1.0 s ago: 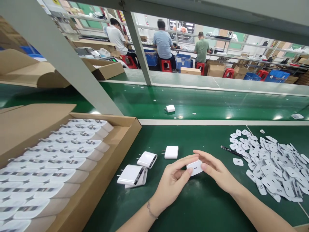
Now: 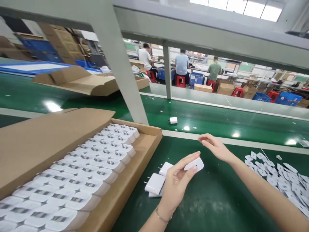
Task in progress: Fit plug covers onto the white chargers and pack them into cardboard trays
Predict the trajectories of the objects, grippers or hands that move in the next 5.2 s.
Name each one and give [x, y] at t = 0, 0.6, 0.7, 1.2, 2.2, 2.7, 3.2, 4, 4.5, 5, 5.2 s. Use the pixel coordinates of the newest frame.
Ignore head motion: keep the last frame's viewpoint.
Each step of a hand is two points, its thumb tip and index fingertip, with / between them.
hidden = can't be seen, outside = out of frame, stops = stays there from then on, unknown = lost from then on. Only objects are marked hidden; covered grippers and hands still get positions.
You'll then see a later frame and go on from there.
white charger: [194, 166] [186, 164] [187, 162] [191, 165] [141, 130] [141, 142] [137, 136] [136, 132] stops
white charger: [173, 121] [169, 123] [175, 126] [218, 170] hidden hidden [212, 171] [201, 161] [190, 163] [202, 170] [207, 175]
white charger: [305, 143] [305, 143] [305, 143] [305, 143] [305, 143] [305, 143] [305, 143] [262, 138] [228, 147] [224, 158] [224, 158]
white plug cover: [195, 165] [178, 161] [181, 160] [194, 170] hidden hidden hidden hidden hidden hidden hidden
white plug cover: hidden hidden hidden hidden hidden hidden hidden hidden hidden [254, 153] [247, 151]
left hand: [198, 167]/[200, 156] [174, 155]/[181, 151] [176, 155]/[183, 151] [197, 167]/[197, 158] [150, 125]/[152, 123] [151, 141]/[153, 138] [149, 146]/[146, 146] [224, 171]/[220, 160] [212, 171]/[205, 160] [217, 185]/[216, 171] [220, 191]/[220, 177]
right hand: [202, 142]/[197, 139] [161, 125]/[161, 121] [170, 128]/[168, 121] [226, 183]/[214, 171] unknown

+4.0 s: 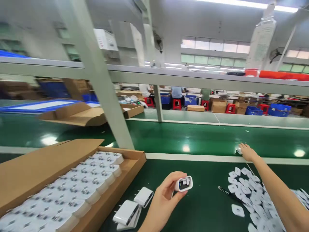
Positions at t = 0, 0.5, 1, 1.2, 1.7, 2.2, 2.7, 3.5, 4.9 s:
white charger: [184, 184] [176, 186] [181, 199] [182, 206] [181, 207] [186, 207] [186, 223] [186, 213] [193, 204]
white charger: [240, 151] [207, 164] [204, 178] stops
white plug cover: hidden hidden [235, 168] [223, 166] [199, 196] [197, 199] [192, 218] [187, 212] [194, 202]
left hand: [186, 189]/[185, 177] [180, 191]/[179, 180] [183, 207]/[186, 192] [184, 213]/[188, 197] [184, 212]/[188, 198] [189, 211]/[192, 204] [189, 222]/[198, 217] [185, 220]/[194, 218] [192, 207]/[191, 204]
right hand: [234, 150]/[233, 146] [210, 167]/[207, 158] [231, 169]/[230, 165] [222, 172]/[218, 163] [202, 204]/[196, 185] [197, 212]/[193, 190] outside/[186, 206] [193, 213]/[185, 197] [195, 201]/[189, 199]

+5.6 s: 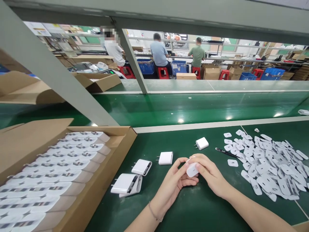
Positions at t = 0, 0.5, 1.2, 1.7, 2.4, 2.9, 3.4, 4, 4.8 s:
white charger: [192, 169] [196, 173] [117, 109] [99, 142] hidden hidden hidden hidden hidden
white charger: [202, 143] [202, 143] [202, 143] [202, 143] [204, 143] [206, 150] [185, 163] [183, 165] [188, 170]
white plug cover: [233, 163] [233, 163] [233, 163] [233, 163] [233, 163] [231, 161] [224, 163] [195, 146] [197, 156]
left hand: [190, 163]/[191, 163] [193, 167]/[192, 171] [123, 123]/[120, 110] [99, 143]/[109, 142] [204, 146]/[201, 142] [212, 161]/[215, 145] [187, 172]/[187, 155] [181, 169]/[184, 157] [189, 174]/[192, 164]
right hand: [196, 166]/[188, 165] [200, 162]/[188, 165] [205, 156]/[200, 155] [201, 156]/[196, 159] [210, 182]/[207, 181] [238, 165]/[234, 166] [226, 166]/[223, 167] [197, 147]/[194, 148] [195, 161]/[192, 150]

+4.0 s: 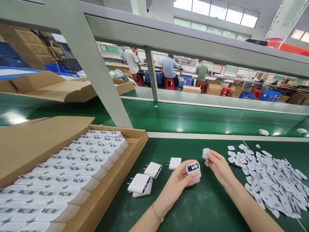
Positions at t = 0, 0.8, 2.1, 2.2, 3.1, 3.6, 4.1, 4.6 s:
white charger: [194, 170] [198, 175] [200, 176] [200, 174] [196, 175] [197, 173] [199, 173] [199, 172]
white plug cover: [206, 153] [207, 162] [202, 176] [201, 174] [197, 175] [197, 172] stops
left hand: [196, 172]/[196, 163] [200, 179]/[202, 170] [201, 175]/[202, 166] [200, 174]/[202, 166] [199, 175]/[201, 166] [197, 174]/[195, 160] [198, 172]/[192, 156] [203, 178]/[201, 170]
right hand: [208, 154]/[205, 155] [207, 166]/[203, 157] [201, 182]/[196, 167] [202, 179]/[196, 168] [203, 179]/[195, 169] [203, 175]/[198, 162] [203, 169]/[195, 167] [204, 173]/[196, 164]

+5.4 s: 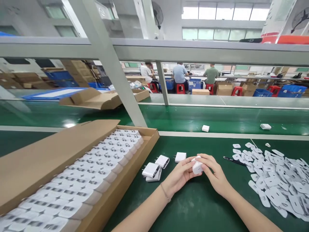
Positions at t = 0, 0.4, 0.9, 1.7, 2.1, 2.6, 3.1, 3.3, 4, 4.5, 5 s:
white charger: [197, 166] [163, 125] [139, 134] [138, 132] hidden hidden hidden hidden hidden hidden hidden
white charger: [205, 128] [205, 128] [205, 128] [199, 148] [202, 174] [211, 179] [202, 170] [197, 167] [194, 165] [198, 167] [201, 172]
white charger: [266, 126] [266, 126] [266, 126] [266, 126] [266, 126] [266, 126] [266, 126] [266, 126] [213, 124] [207, 146] [207, 146]
white plug cover: hidden hidden hidden hidden hidden [249, 154] [227, 155] [212, 151] hidden hidden [197, 158]
left hand: [197, 162]/[201, 158] [165, 129]/[166, 121] [144, 135]/[144, 134] [148, 131]/[147, 129] [217, 183]/[217, 179] [221, 188]/[227, 178] [207, 172]/[208, 163] [201, 167]/[200, 161] [192, 161]/[192, 157] [198, 165]/[199, 159] [201, 177]/[203, 166]
right hand: [202, 167]/[194, 160] [202, 166]/[199, 158] [195, 138]/[192, 137] [195, 150]/[190, 140] [219, 178]/[208, 159] [249, 157]/[247, 156] [227, 150]/[224, 155] [213, 146]/[210, 149] [209, 126]/[209, 124] [205, 141]/[198, 136] [200, 158]/[192, 155]

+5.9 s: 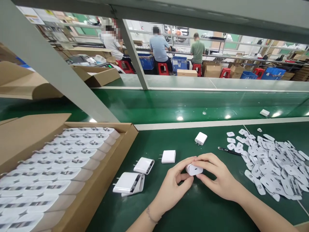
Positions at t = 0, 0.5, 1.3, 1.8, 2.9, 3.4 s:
white charger: [194, 169] [193, 169] [195, 168] [181, 173] hidden hidden
white charger: [265, 113] [265, 113] [265, 113] [265, 113] [233, 112] [225, 115]
left hand: [194, 175]/[199, 159] [193, 171]/[197, 160] [194, 171]/[198, 158] [183, 175]/[189, 159] unknown
right hand: [200, 174]/[190, 165] [199, 170]/[194, 155] [200, 163]/[194, 155] [203, 169]/[200, 152] [224, 113]/[225, 111] [217, 124]/[213, 114]

